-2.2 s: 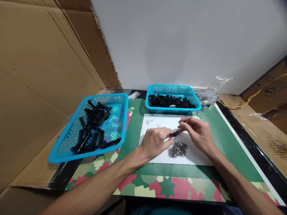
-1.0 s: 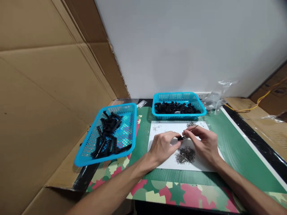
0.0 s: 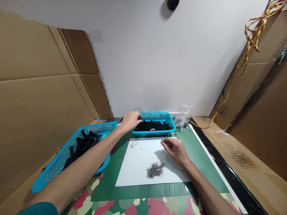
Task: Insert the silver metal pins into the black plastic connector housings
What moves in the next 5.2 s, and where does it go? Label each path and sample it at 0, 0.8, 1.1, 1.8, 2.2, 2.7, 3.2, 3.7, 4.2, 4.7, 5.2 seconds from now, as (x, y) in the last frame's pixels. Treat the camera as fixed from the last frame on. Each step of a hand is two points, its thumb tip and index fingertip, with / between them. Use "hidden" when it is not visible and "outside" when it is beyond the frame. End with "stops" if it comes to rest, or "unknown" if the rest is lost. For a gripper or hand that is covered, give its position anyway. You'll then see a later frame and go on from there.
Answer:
left hand: (142, 120)/(141, 120) (140, 119)/(139, 121) (124, 120)/(124, 122) (86, 154)/(82, 156) (94, 149)/(89, 151) (93, 147)/(87, 150) (98, 136)/(93, 139) (147, 137)/(147, 135) (154, 145)/(152, 144) (156, 148)/(155, 148) (156, 148)/(155, 150)
right hand: (162, 142)/(163, 146) (163, 144)/(164, 148) (165, 144)/(163, 148) (145, 153)/(144, 154) (148, 152)/(147, 154) (152, 158)/(153, 159) (157, 157)/(157, 159) (157, 149)/(158, 147) (158, 145)/(158, 143) (158, 145)/(158, 144) (158, 147)/(157, 149)

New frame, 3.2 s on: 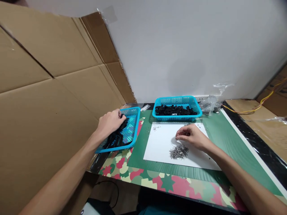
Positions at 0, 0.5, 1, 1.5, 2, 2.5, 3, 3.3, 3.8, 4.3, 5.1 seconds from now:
black plastic connector housing: hidden (170, 120) (172, 123) (170, 122) (171, 123) (173, 126) (174, 126) (177, 130) (180, 128) (181, 128) (180, 133)
left hand: (124, 116)/(120, 118) (166, 118)/(166, 116) (174, 127)/(172, 125) (176, 129)/(175, 129) (176, 130)/(175, 131) (178, 134)/(168, 122) (179, 137)/(174, 120) (179, 139)/(177, 121) (177, 133)/(181, 126) (179, 137)/(177, 130) (176, 137)/(177, 134)
right hand: (177, 137)/(178, 140) (177, 130)/(178, 129) (179, 127)/(178, 125) (178, 127)/(178, 126) (178, 129)/(177, 130) (180, 129)/(178, 130) (183, 132)/(178, 135) (183, 134)/(179, 139) (180, 133)/(178, 134) (182, 129)/(178, 133) (182, 125)/(180, 126)

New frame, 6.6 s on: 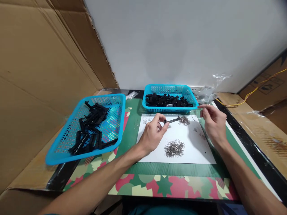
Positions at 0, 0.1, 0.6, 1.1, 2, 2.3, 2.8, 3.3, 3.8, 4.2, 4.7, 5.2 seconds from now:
black plastic connector housing: (172, 121) (170, 120) (167, 118) (167, 118) (164, 117) (164, 116) (165, 116) (167, 117) (168, 117) (169, 118) (172, 121) (172, 122)
left hand: (169, 124)/(166, 122) (166, 121)/(164, 121) (167, 122)/(166, 121) (166, 122)/(168, 121) (164, 120)/(166, 119) (164, 121)/(166, 120) (165, 120)/(166, 120) (166, 121)/(168, 121) (166, 121)/(168, 122) (168, 123)/(170, 124) (172, 129)/(177, 126) (178, 131)/(176, 130)
right hand: (202, 108)/(197, 108) (195, 114)/(192, 115) (181, 124)/(179, 125) (183, 122)/(181, 124) (167, 138)/(166, 140) (175, 129)/(174, 132) (193, 118)/(194, 122) (193, 129)/(195, 131) (188, 130)/(190, 133) (189, 127)/(189, 129) (181, 128)/(179, 125) (176, 131)/(181, 129)

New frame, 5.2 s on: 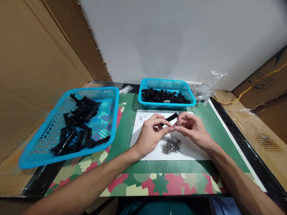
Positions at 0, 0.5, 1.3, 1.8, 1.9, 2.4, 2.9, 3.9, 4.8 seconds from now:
black plastic connector housing: (170, 118) (169, 117) (171, 120) (171, 130) (171, 130) (171, 131) (171, 131) (171, 131) (169, 129)
left hand: (177, 128)/(173, 128) (173, 125)/(171, 126) (171, 127)/(176, 125) (176, 136)/(176, 130) (177, 138)/(177, 131) (177, 139)/(177, 132) (177, 137)/(176, 134) (177, 136)/(176, 131) (175, 132)/(175, 129)
right hand: (174, 128)/(179, 126) (174, 127)/(173, 127) (178, 124)/(180, 125) (180, 128)/(182, 130) (179, 128)/(180, 130) (180, 129)/(179, 129) (181, 129)/(179, 130) (181, 129)/(179, 130) (187, 115)/(184, 118)

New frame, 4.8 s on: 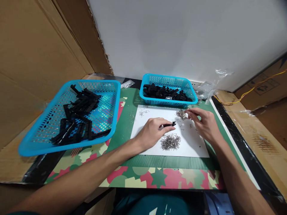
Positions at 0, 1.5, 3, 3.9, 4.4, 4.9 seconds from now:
black plastic connector housing: (170, 125) (167, 113) (171, 124) stops
left hand: (175, 128)/(175, 125) (172, 120)/(170, 122) (175, 129)/(176, 124) stops
right hand: (188, 112)/(184, 116) (175, 119)/(172, 119) (180, 123)/(180, 126) (179, 123)/(178, 127) (179, 123)/(177, 127) (184, 116)/(178, 116)

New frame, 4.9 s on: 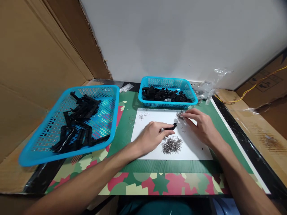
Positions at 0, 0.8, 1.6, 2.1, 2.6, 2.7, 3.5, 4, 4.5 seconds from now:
black plastic connector housing: (171, 127) (172, 127) (166, 100) hidden hidden hidden hidden hidden hidden
left hand: (174, 131)/(176, 127) (172, 132)/(176, 127) (170, 102)/(169, 102) (168, 81)/(166, 83) (166, 86)/(167, 88) (165, 85)/(167, 87) (93, 110)/(86, 112) (88, 114)/(86, 113) (83, 98)/(82, 102)
right hand: (185, 117)/(179, 118) (178, 118)/(181, 121) (191, 110)/(185, 112) (182, 126)/(180, 127) (183, 124)/(184, 127) (184, 122)/(184, 125) (188, 122)/(191, 126) (188, 126)/(190, 128) (194, 119)/(192, 121)

